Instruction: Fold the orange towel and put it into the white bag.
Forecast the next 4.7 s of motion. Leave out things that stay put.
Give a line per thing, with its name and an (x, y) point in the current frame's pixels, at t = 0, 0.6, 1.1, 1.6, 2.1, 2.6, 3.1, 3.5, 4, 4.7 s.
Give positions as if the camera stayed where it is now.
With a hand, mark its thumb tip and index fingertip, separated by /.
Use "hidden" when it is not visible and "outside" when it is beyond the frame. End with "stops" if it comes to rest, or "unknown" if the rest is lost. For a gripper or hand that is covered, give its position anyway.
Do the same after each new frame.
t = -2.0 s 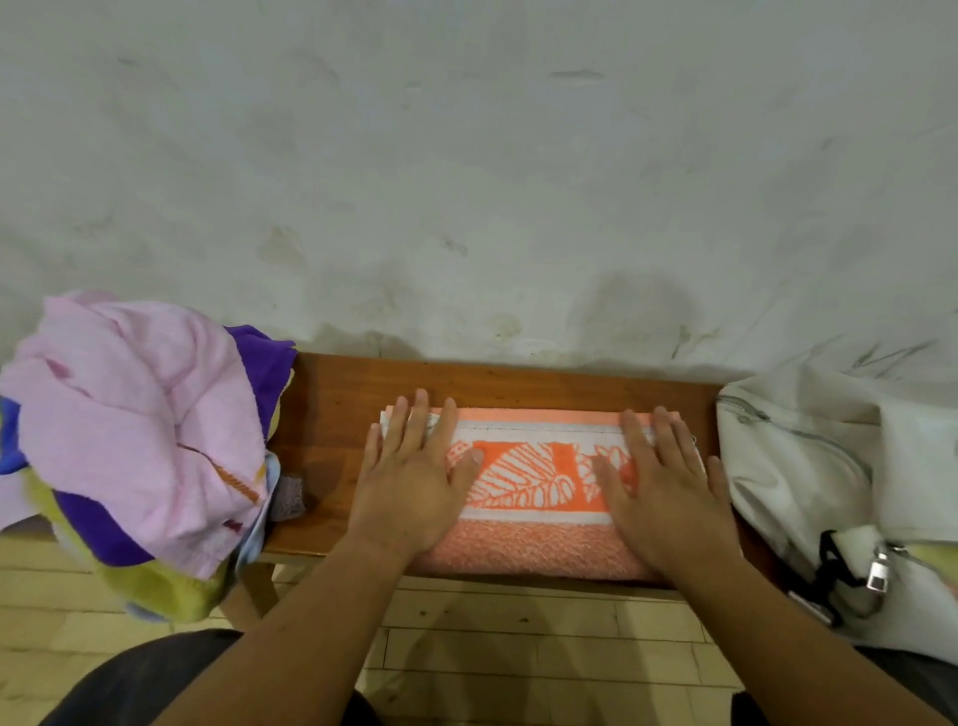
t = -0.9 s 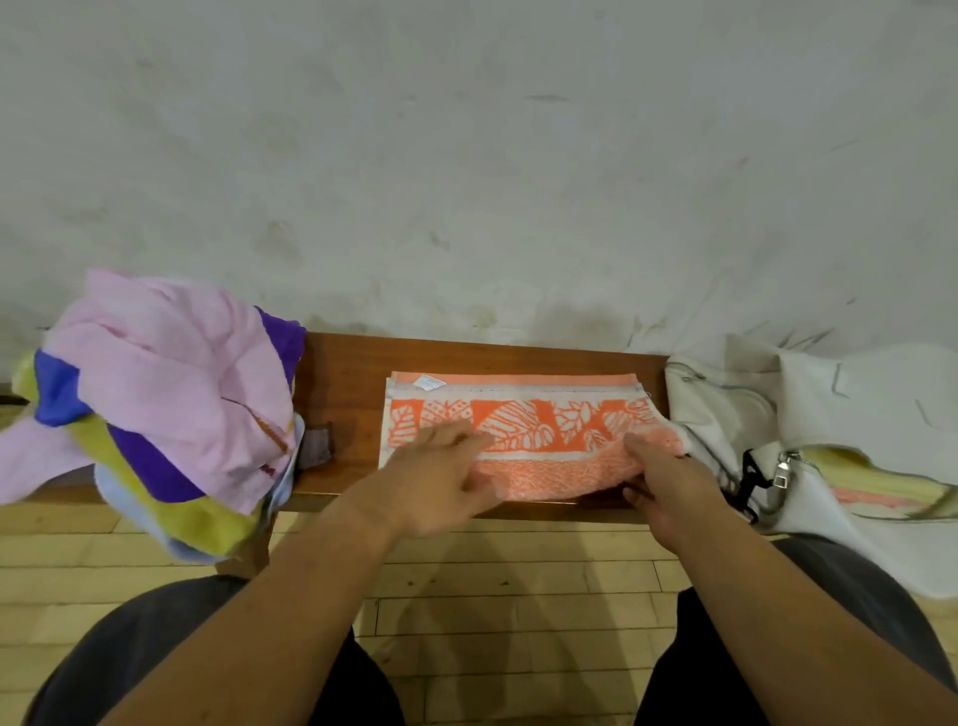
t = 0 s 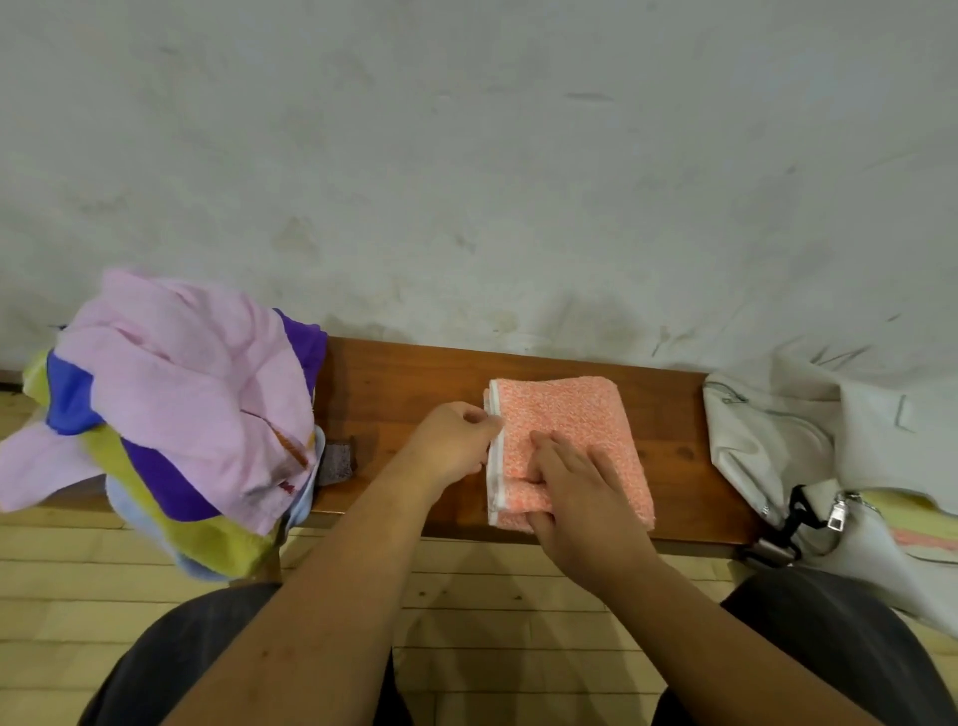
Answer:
orange patterned towel: (566, 446) (556, 466) (727, 522) outside outside outside outside outside outside outside
white zippered bag: (853, 472) (853, 472) (853, 472) (853, 472) (886, 466) outside outside outside outside outside
left hand: (500, 416)/(493, 416) (500, 445)/(492, 426) (551, 447)/(547, 424) (905, 457)/(939, 447) (953, 513)/outside outside outside outside outside outside
right hand: (525, 503)/(519, 457) (592, 437)/(601, 458) (732, 481)/(717, 460) outside outside outside (933, 400)/(911, 404) outside/(898, 431) (909, 441)/(886, 435) (947, 505)/(912, 486)

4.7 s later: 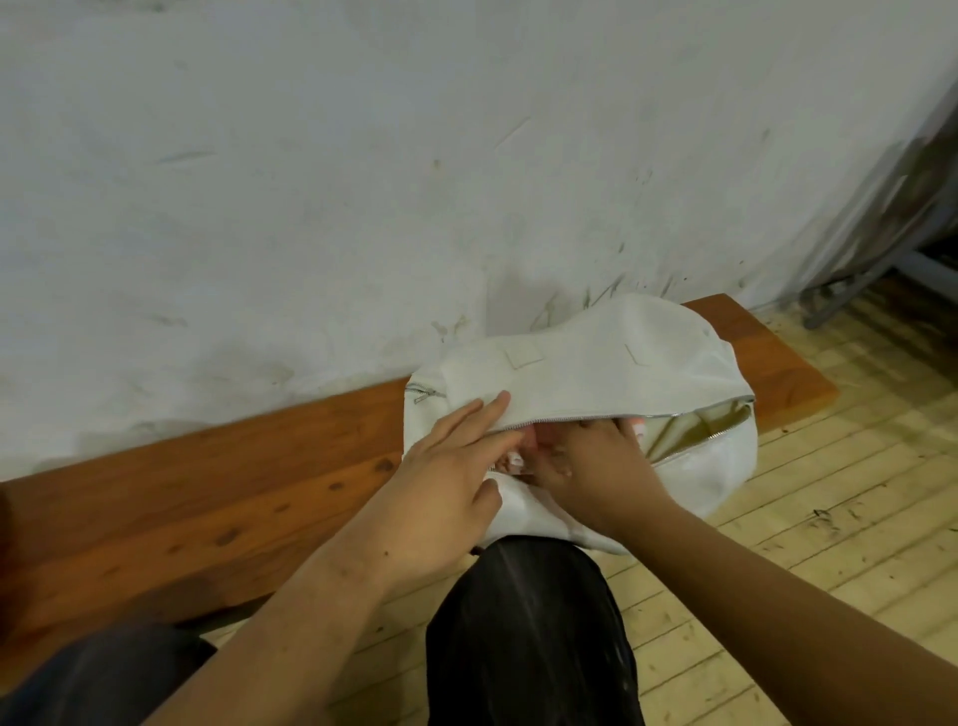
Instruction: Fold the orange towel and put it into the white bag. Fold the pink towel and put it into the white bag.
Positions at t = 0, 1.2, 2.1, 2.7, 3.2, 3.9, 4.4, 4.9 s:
orange patterned towel: (533, 443) (471, 501) stops
pink towel with stripes: hidden outside (15, 561) (136, 538) (154, 532) (144, 567) (145, 585) (146, 583)
white zippered bag: (591, 404) (470, 478) stops
left hand: (495, 471)/(534, 418) outside (219, 600)/(226, 583) (91, 577)/(9, 542) (91, 444)/(80, 412) (191, 605)/(212, 600) (121, 640)/(157, 622) (46, 604)/(59, 568)
right hand: (527, 450)/(528, 435) (232, 586)/(223, 598) (265, 583)/(248, 549) (300, 539)/(308, 552) (264, 581)/(268, 586) (198, 642)/(194, 636) (282, 590)/(270, 576) (309, 601)/(293, 569)

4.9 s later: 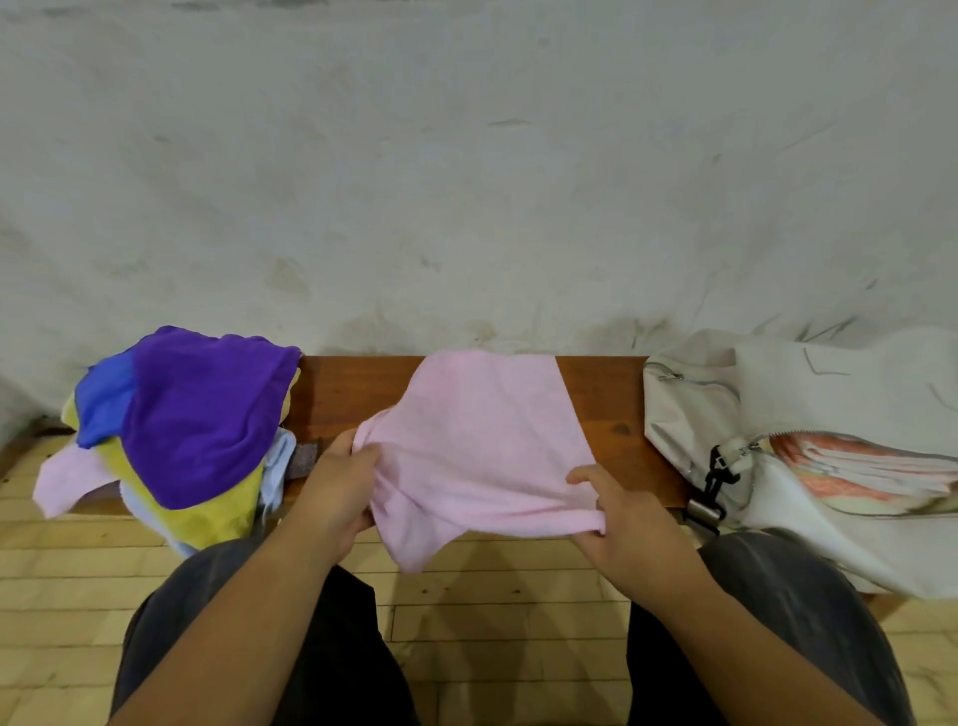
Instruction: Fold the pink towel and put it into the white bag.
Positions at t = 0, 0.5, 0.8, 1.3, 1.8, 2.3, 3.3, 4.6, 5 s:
pink towel with stripes: (479, 452) (492, 456) (484, 475) (508, 473) (482, 479) (485, 488) (468, 469) (497, 486) (502, 446)
left hand: (377, 449)/(381, 426) (338, 443)/(345, 419) (362, 429)/(388, 386) (409, 441)/(426, 391) (383, 482)/(370, 448) (388, 610)/(414, 577) (336, 559)/(348, 547) (364, 488)/(355, 519) (393, 405)/(396, 425)
right hand: (573, 521)/(564, 487) (643, 493)/(633, 492) (587, 560)/(598, 587) (595, 563)/(571, 555) (601, 544)/(581, 545) (629, 493)/(628, 486) (627, 467)/(604, 474) (607, 471)/(615, 504) (601, 401)/(581, 411)

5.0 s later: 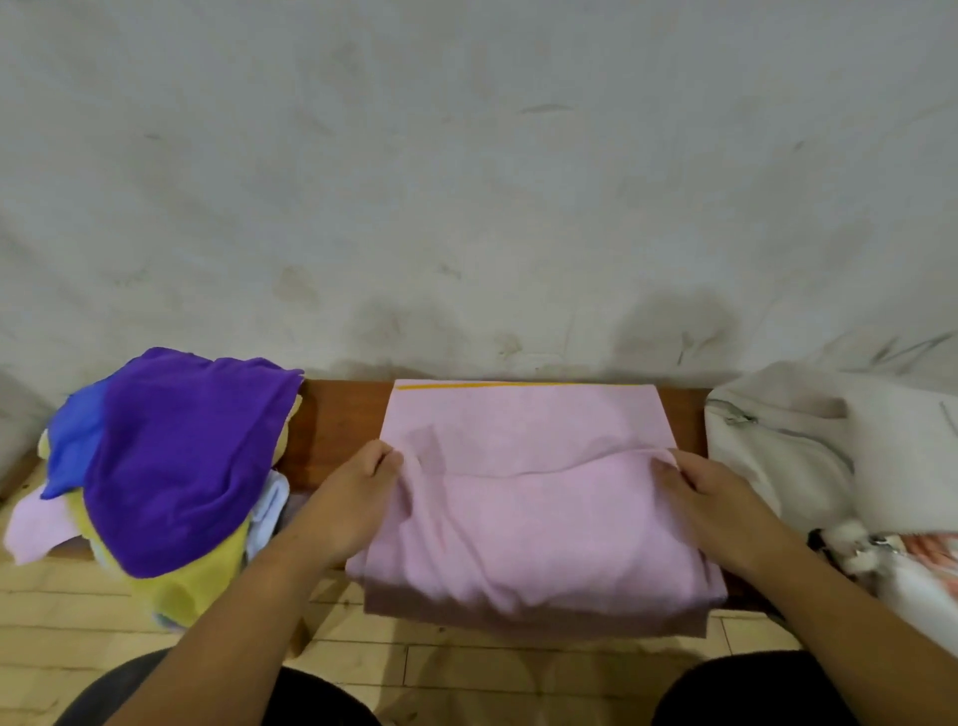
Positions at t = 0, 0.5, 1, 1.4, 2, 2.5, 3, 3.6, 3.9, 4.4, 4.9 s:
pink towel with stripes: (531, 509) (536, 508) (538, 499) (529, 520) (524, 513) (526, 513) (521, 506) (508, 497) (509, 497) (499, 492) (484, 516)
left hand: (400, 453)/(404, 477) (398, 500)/(396, 536) (423, 445)/(415, 468) (389, 486)/(378, 510) (374, 432)/(373, 417) (375, 421)/(374, 419) (369, 394)/(370, 389) (349, 383)/(359, 382) (351, 381)/(359, 376) (331, 358)/(331, 353) (201, 315)/(219, 299)
right hand: (658, 455)/(631, 464) (706, 480)/(701, 515) (650, 420)/(648, 457) (658, 459)/(663, 498) (628, 414)/(629, 416) (629, 418)/(636, 412) (645, 405)/(635, 402) (647, 398)/(657, 438) (649, 399)/(631, 412) (673, 377)/(660, 366) (820, 333)/(798, 327)

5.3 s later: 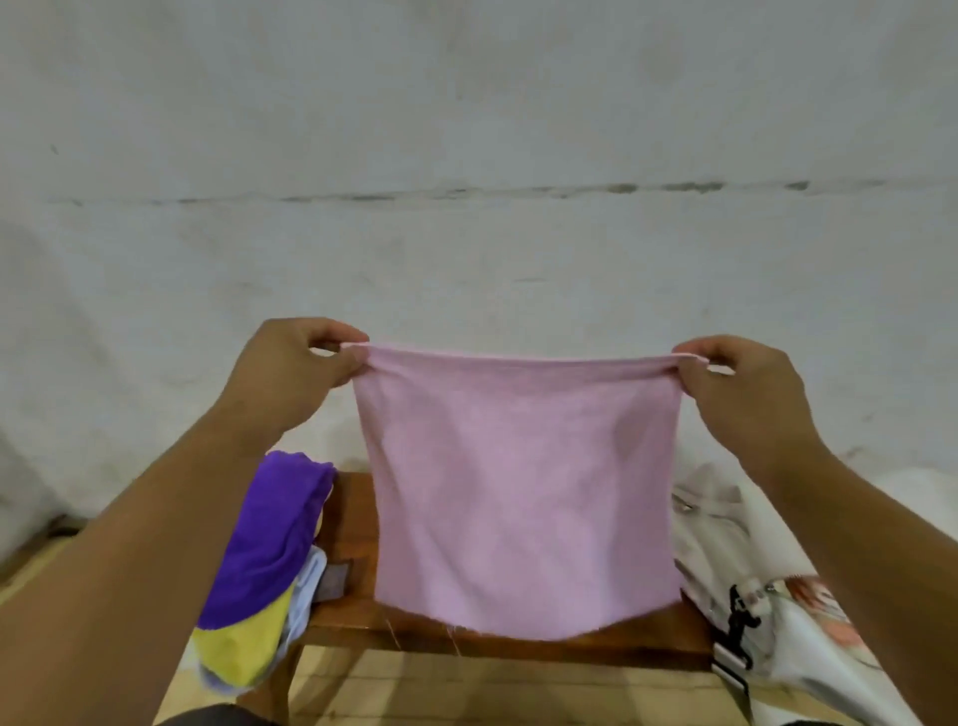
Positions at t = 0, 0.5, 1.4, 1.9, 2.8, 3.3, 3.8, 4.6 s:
pink towel with stripes: (521, 491) (513, 464) (508, 600) (504, 577) (504, 560) (507, 553) (505, 552) (510, 559)
left hand: (364, 352)/(368, 344) (343, 470)/(348, 461) (363, 669)/(371, 674) (385, 531)/(392, 540) (388, 497)/(395, 502) (389, 489)/(394, 492) (390, 497)/(392, 492) (510, 496)/(512, 495)
right hand: (686, 362)/(673, 363) (702, 472)/(684, 458) (669, 686)/(660, 690) (632, 530)/(622, 537) (608, 501)/(598, 507) (596, 492)/(593, 500) (605, 492)/(600, 505) (598, 498)/(600, 499)

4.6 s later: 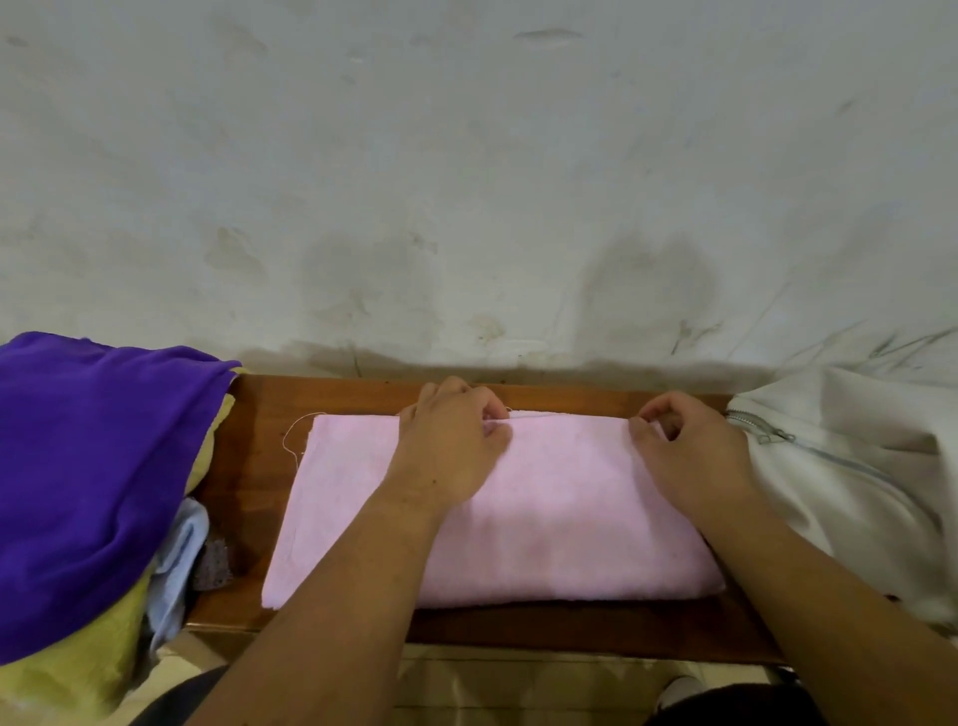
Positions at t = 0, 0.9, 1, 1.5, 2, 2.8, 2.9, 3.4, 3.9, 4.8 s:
pink towel with stripes: (501, 509) (489, 500) (489, 500) (489, 500) (489, 500) (489, 491) (522, 495) (486, 520) (503, 506) (518, 558)
left hand: (502, 418)/(506, 415) (441, 387)/(439, 392) (411, 391)/(411, 388) (400, 496)/(369, 424) (369, 507)/(367, 477) (516, 616)/(523, 525) (557, 633)/(560, 531) (398, 458)/(413, 464) (428, 482)/(403, 440) (439, 518)/(426, 435)
right hand: (638, 419)/(641, 422) (553, 458)/(572, 395) (550, 457)/(572, 394) (541, 504)/(567, 428) (647, 560)/(712, 561) (684, 493)/(694, 469) (713, 479)/(720, 457) (500, 518)/(491, 496) (431, 621)/(434, 588) (551, 552)/(581, 548)

